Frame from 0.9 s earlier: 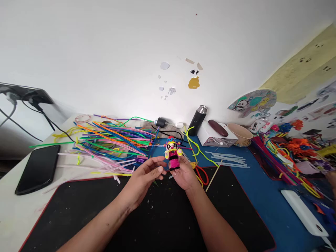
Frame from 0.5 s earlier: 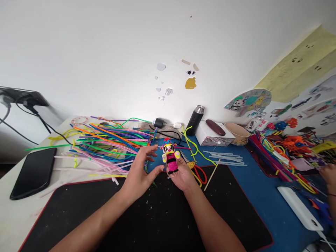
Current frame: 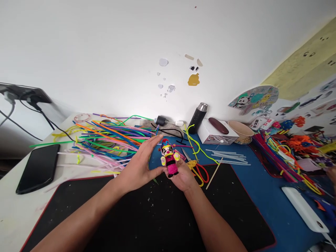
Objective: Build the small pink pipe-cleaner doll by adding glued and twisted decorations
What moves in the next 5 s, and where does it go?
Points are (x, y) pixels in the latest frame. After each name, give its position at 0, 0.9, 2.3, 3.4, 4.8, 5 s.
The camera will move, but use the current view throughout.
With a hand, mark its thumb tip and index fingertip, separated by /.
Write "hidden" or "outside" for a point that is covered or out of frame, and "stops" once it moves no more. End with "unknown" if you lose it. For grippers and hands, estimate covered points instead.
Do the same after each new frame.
pink pipe-cleaner doll: (170, 160) (168, 161) (168, 164) (165, 161) (150, 166) (150, 166)
left hand: (166, 167)/(165, 136) (165, 168)/(160, 137) (163, 169)/(160, 140) (158, 170)/(156, 162) (152, 171)/(152, 174) (152, 171)/(152, 176)
right hand: (175, 160)/(170, 158) (173, 163)/(167, 160) (169, 168)/(165, 164) (170, 161)/(168, 162) (156, 170)/(156, 173) (156, 171)/(155, 173)

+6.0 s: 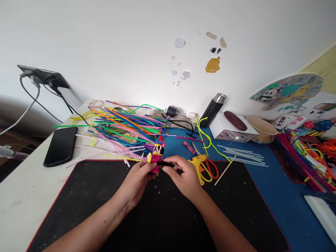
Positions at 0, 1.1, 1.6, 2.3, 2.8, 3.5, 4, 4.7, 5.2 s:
pink pipe-cleaner doll: (156, 157) (159, 159) (157, 158) (158, 159) (160, 159) (163, 161) (164, 165) (153, 157) (158, 163)
short black pipe-cleaner piece: (167, 164) (164, 166) (166, 162) (161, 166) (163, 167) hidden hidden (161, 167) (162, 173)
left hand: (158, 162)/(156, 166) (161, 163)/(162, 171) (158, 160)/(159, 163) (158, 163)/(160, 166) (162, 165)/(161, 168) (161, 170)/(159, 168) (159, 175)/(162, 170) (156, 162)/(154, 166) (159, 168)/(157, 174)
right hand: (164, 167)/(162, 162) (164, 164)/(165, 169) (170, 163)/(165, 159) (165, 167)/(160, 165) (167, 167)/(164, 170) (164, 164)/(166, 171) (164, 170)/(173, 175) (166, 170)/(163, 169) (164, 173)/(161, 172)

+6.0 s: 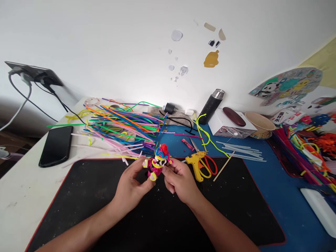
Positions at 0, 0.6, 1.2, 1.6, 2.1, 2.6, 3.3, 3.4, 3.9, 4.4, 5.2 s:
pink pipe-cleaner doll: (158, 162) (168, 192) (160, 146) (163, 142) (166, 143) (162, 143) (161, 149) (160, 150) (157, 152) stops
left hand: (156, 173)/(156, 166) (155, 190)/(165, 182) (161, 154)/(158, 154) (168, 153)/(164, 150) (168, 154)/(166, 154) (166, 150)/(165, 149) (163, 155)/(163, 154) (162, 154)/(162, 153) (162, 155)/(161, 155) (164, 161)/(163, 159) (159, 164)/(159, 157)

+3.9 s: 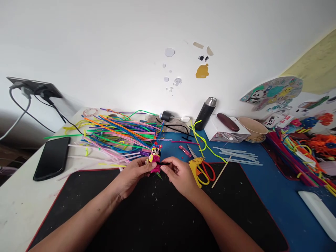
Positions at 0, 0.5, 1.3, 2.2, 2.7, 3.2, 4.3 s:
pink pipe-cleaner doll: (154, 160) (155, 163) (155, 162) (159, 179) (148, 157) (148, 158) (154, 163)
scissors with red and yellow handles: (203, 169) (203, 169) (203, 169) (203, 169) (202, 168) (202, 168) (216, 169)
left hand: (158, 163)/(159, 163) (160, 170)/(160, 167) (156, 172)/(156, 165) (151, 178)/(160, 171) (152, 164)/(152, 157) (153, 165)/(153, 159) (157, 170)/(158, 163)
right hand: (162, 166)/(161, 165) (161, 168)/(163, 175) (159, 167)/(162, 176) (161, 171)/(166, 181) (207, 169)/(206, 168) (207, 174)/(206, 168) (221, 176)/(218, 172)

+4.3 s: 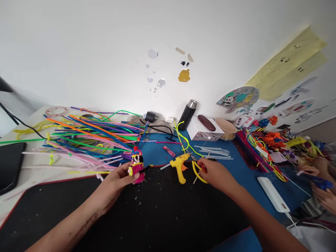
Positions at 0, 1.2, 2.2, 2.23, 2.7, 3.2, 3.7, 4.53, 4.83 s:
pink pipe-cleaner doll: (137, 166) (127, 149) (131, 159) (130, 159) (132, 159) (132, 159) (133, 158) (138, 154) (141, 154)
scissors with red and yellow handles: (197, 166) (153, 199) (147, 186) (147, 186) (148, 186) (149, 186) (150, 185) (152, 180) (153, 180)
short black pipe-cleaner piece: (147, 167) (141, 151) (145, 162) (145, 162) (146, 161) (146, 160) (147, 159) (149, 156) (152, 155)
left hand: (140, 172)/(141, 165) (131, 158)/(127, 152) (135, 168)/(129, 160) (135, 168)/(129, 160) (138, 167)/(132, 161) (139, 167)/(133, 162) (139, 167)/(133, 161) (146, 161)/(140, 157) (148, 161)/(143, 156)
right hand: (201, 172)/(198, 168) (159, 210)/(141, 198) (136, 188)/(134, 188) (136, 188)/(135, 189) (137, 187)/(136, 191) (137, 188)/(139, 193) (138, 186)/(141, 192) (142, 180)/(147, 190) (143, 180)/(144, 188)

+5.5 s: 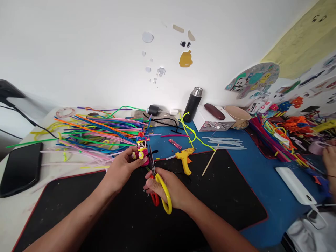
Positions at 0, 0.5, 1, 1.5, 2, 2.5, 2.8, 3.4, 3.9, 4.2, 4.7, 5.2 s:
pink pipe-cleaner doll: (142, 148) (142, 151) (144, 150) (147, 150) (140, 149) (129, 146) (134, 149) (134, 150) (135, 150) stops
scissors with red and yellow handles: (156, 176) (156, 176) (157, 174) (158, 173) (167, 165) (150, 176) stops
short black pipe-cleaner piece: (155, 151) (155, 153) (156, 151) (166, 150) hidden hidden hidden hidden (163, 139) (163, 145) (163, 147) (165, 144)
left hand: (149, 157)/(144, 151) (150, 158)/(145, 152) (151, 157)/(146, 153) (154, 156)/(150, 152) (145, 153)/(144, 148) (135, 150)/(134, 145) (138, 154)/(138, 147) (138, 155)/(139, 149) (139, 156)/(139, 151) (139, 155)/(139, 151) (141, 160)/(140, 151) (141, 158)/(141, 152)
right hand: (143, 179)/(147, 181) (145, 173)/(150, 183) (145, 171)/(153, 182) (150, 171)/(154, 181) (156, 161)/(159, 170) (156, 174)/(154, 172) (174, 150)/(175, 151) (177, 149)/(178, 152) (164, 137)/(166, 141) (166, 148)/(165, 149) (165, 153)/(165, 153) (165, 145)/(165, 144)

